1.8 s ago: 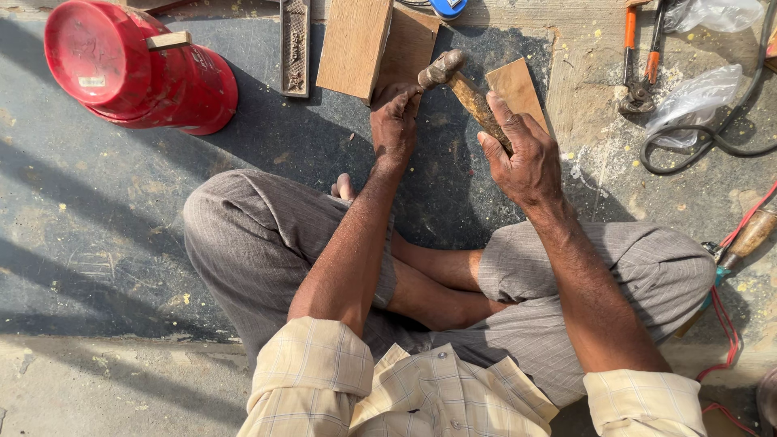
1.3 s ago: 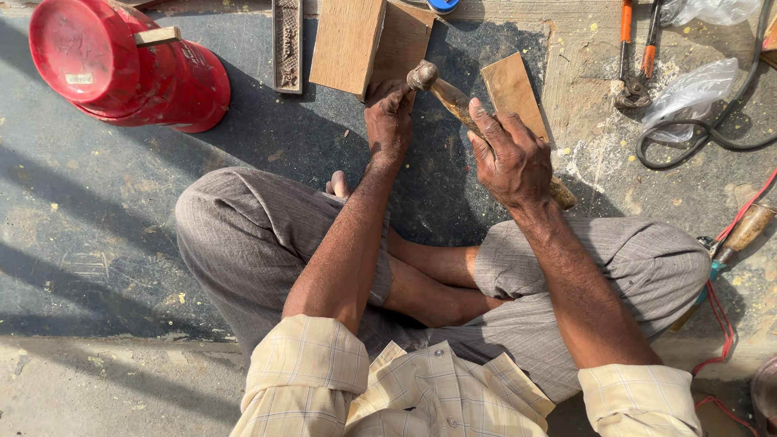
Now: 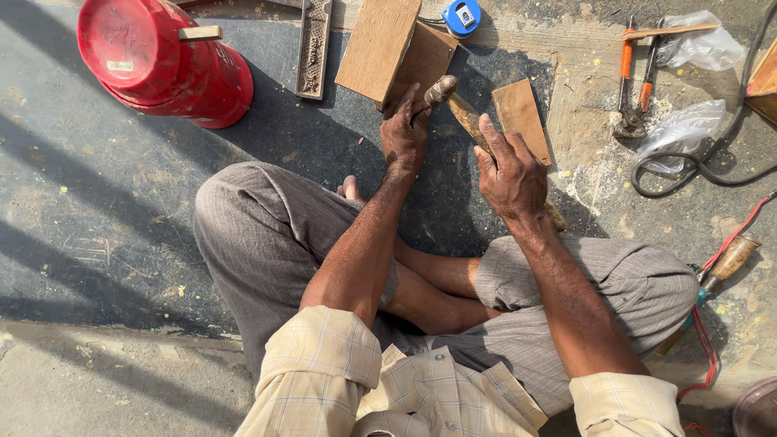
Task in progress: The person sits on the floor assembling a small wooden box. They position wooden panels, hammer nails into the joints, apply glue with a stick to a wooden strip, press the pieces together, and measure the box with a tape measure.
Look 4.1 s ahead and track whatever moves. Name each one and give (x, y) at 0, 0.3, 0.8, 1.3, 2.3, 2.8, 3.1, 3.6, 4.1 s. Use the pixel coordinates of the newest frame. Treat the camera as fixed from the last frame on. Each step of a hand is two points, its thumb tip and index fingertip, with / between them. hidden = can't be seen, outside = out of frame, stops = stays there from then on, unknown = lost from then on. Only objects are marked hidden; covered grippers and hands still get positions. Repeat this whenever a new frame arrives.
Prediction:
wooden-handled hammer: (481, 136) (477, 137) (487, 131) (480, 136) (473, 148) (480, 140) (496, 162) (476, 220) (476, 220)
partly assembled wooden box: (395, 55) (395, 53) (398, 56) (400, 50) (399, 57) (399, 54) (401, 51) (411, 60) (409, 122)
small rectangular plywood panel: (522, 119) (522, 119) (522, 119) (522, 119) (522, 119) (522, 119) (522, 119) (516, 118) (493, 118)
left hand: (429, 109)/(419, 80) (428, 106)/(420, 78) (432, 107)/(421, 79) (430, 107)/(422, 80) (423, 108)/(418, 83) (429, 104)/(428, 95) (424, 110)/(421, 88) (408, 68)/outside (388, 136)/(356, 107)
right hand: (477, 153)/(483, 119) (475, 158)/(480, 121) (480, 150)/(491, 116) (477, 158)/(488, 124) (473, 162)/(481, 130) (471, 159)/(481, 126) (488, 170)/(503, 142) (498, 145)/(534, 112) (488, 137)/(512, 103)

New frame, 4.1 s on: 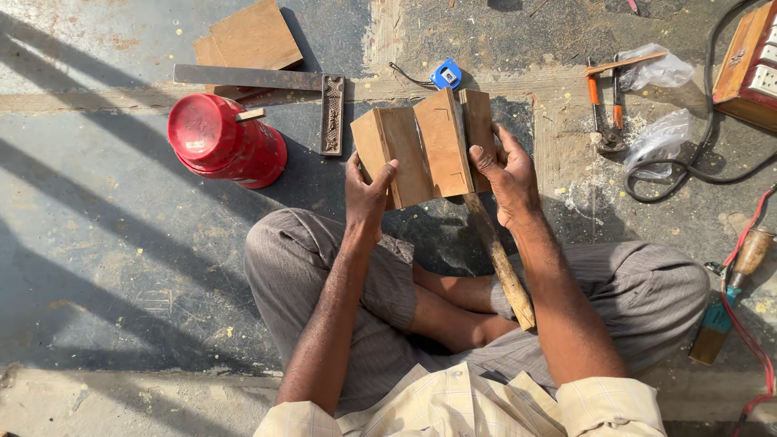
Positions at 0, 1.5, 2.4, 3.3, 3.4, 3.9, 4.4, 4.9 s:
partly assembled wooden box: (410, 152) (406, 154) (407, 150) (394, 154) (383, 157) (384, 168) (393, 180) (391, 189)
small rectangular plywood panel: (477, 136) (456, 131) (444, 125) (412, 121) (404, 126) (403, 135) (387, 147) (378, 163)
left hand: (393, 163)/(366, 147) (397, 169)/(370, 160) (393, 169)/(378, 159) (380, 164)/(381, 158) (374, 163)/(372, 166) (361, 136)/(338, 107) (366, 151)/(371, 165) (364, 179)/(367, 187)
right hand: (476, 151)/(495, 125) (458, 140)/(479, 105) (452, 132)/(468, 95) (419, 127)/(432, 93) (403, 129)/(414, 97) (406, 136)/(413, 102) (394, 150)/(398, 121) (384, 162)/(382, 134)

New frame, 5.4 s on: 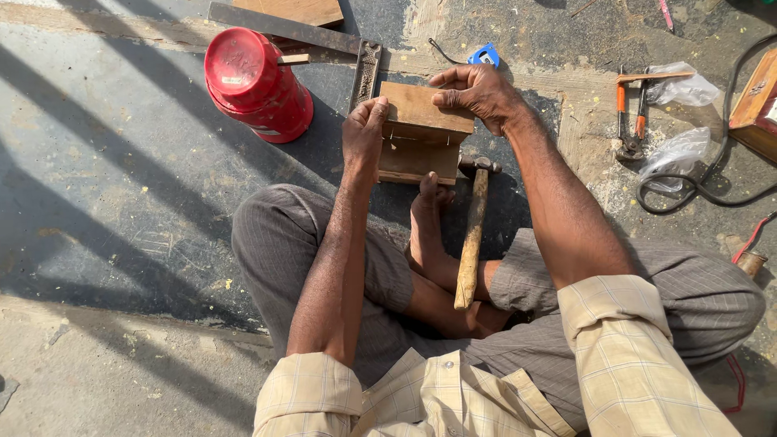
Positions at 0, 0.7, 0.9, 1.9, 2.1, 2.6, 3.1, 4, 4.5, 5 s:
left hand: (382, 96)/(391, 98) (381, 100)/(389, 102) (380, 100)/(387, 97) (382, 102)/(385, 94) (381, 104)/(387, 96) (382, 105)/(381, 114) (384, 103)/(381, 116) (380, 103)/(381, 97) (380, 102)/(381, 96) (381, 109)/(383, 106)
right hand: (430, 96)/(430, 78) (467, 144)/(464, 115) (466, 139)/(465, 112) (494, 109)/(482, 94) (482, 115)/(480, 92) (484, 115)/(481, 105) (482, 118)/(491, 92) (467, 115)/(483, 78) (469, 118)/(482, 79) (477, 116)/(486, 85)

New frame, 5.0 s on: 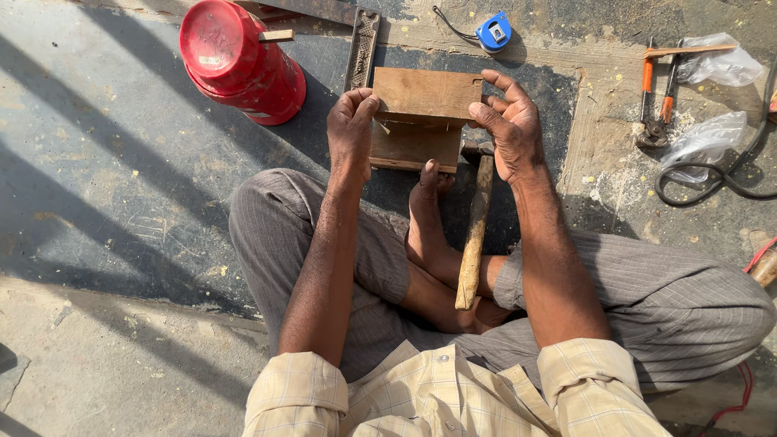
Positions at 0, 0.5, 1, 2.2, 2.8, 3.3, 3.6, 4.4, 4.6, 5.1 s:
left hand: (371, 98)/(374, 94) (370, 102)/(373, 93) (369, 98)/(371, 105) (357, 98)/(358, 104) (357, 95)/(359, 101) (358, 92)/(358, 98) (360, 92)/(359, 96) (366, 85)/(370, 70) stops
right hand: (473, 108)/(485, 72) (469, 112)/(484, 76) (471, 115)/(468, 116) (488, 119)/(471, 114) (476, 117)/(465, 114) (483, 111)/(470, 110) (473, 105)/(469, 113) (480, 100)/(475, 110) (490, 96)/(477, 105) (480, 95)/(468, 94)

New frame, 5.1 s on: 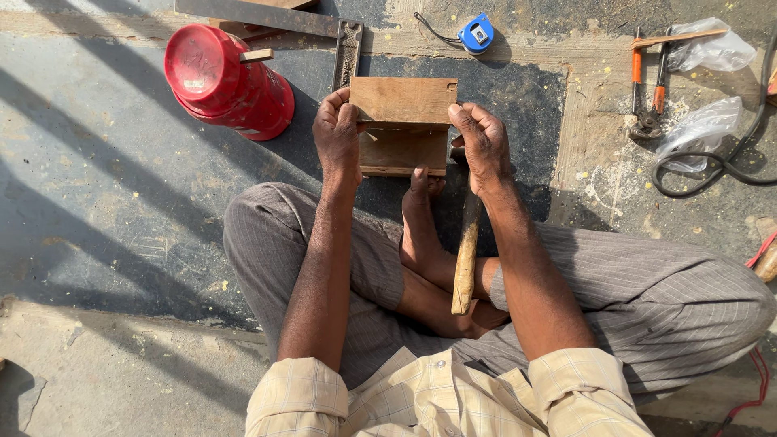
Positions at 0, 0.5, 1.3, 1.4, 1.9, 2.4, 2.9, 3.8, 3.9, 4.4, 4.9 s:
small rectangular plywood panel: (403, 101) (405, 100) (409, 95) (409, 96) (409, 95) (411, 82) (409, 82) (409, 85) (409, 85) (415, 62) (438, 71)
left hand: (349, 105)/(352, 89) (352, 104)/(355, 89) (364, 97)/(363, 88) (363, 97)/(361, 88) (362, 97)/(361, 86) (363, 82)/(356, 68) (363, 94)/(358, 81) (364, 96)/(361, 80) (363, 97)/(359, 81) (384, 98)/(378, 76) (395, 121)/(399, 87)
right hand: (459, 108)/(449, 107) (454, 106)/(455, 115) (458, 103)/(459, 108) (458, 103)/(458, 108) (458, 95)/(459, 99) (458, 77)/(456, 73) (449, 107)/(455, 74) (464, 102)/(461, 86) (463, 104)/(469, 77) (493, 66)/(465, 60) (450, 98)/(457, 58)

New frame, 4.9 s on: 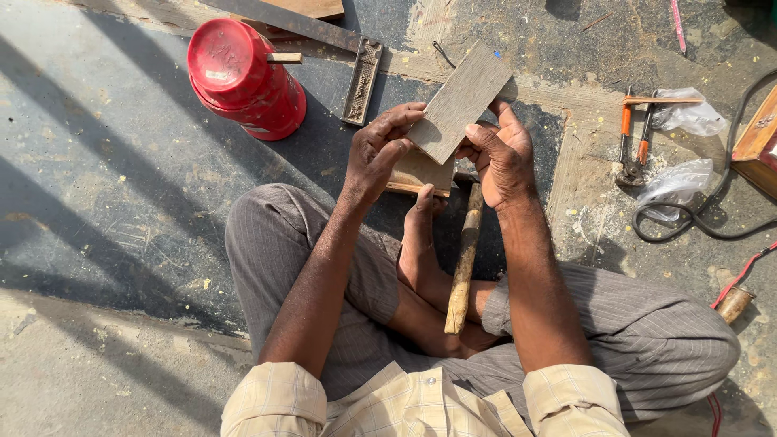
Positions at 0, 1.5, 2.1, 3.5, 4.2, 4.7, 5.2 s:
small rectangular plywood panel: (459, 102) (423, 113) (473, 69) (195, 108) (188, 128) (198, 120) (199, 125)
red glue jar lid: (226, 55) (226, 55) (226, 55) (182, 47) (191, 123) (197, 171) (197, 171)
thin wooden glue stick: (284, 57) (284, 57) (284, 57) (284, 57) (284, 57) (245, 30) (250, 34)
left hand: (410, 143)/(419, 111) (374, 112)/(371, 92) (417, 93)/(399, 72) (172, 92)/(165, 86) (169, 113)/(178, 109) (163, 113)/(201, 97) (161, 126)/(203, 111)
right hand: (470, 128)/(478, 92) (465, 137)/(475, 96) (509, 117)/(507, 112) (254, 67)/(232, 41) (301, 105)/(291, 93) (254, 32)/(253, 18) (239, 34)/(245, 29)

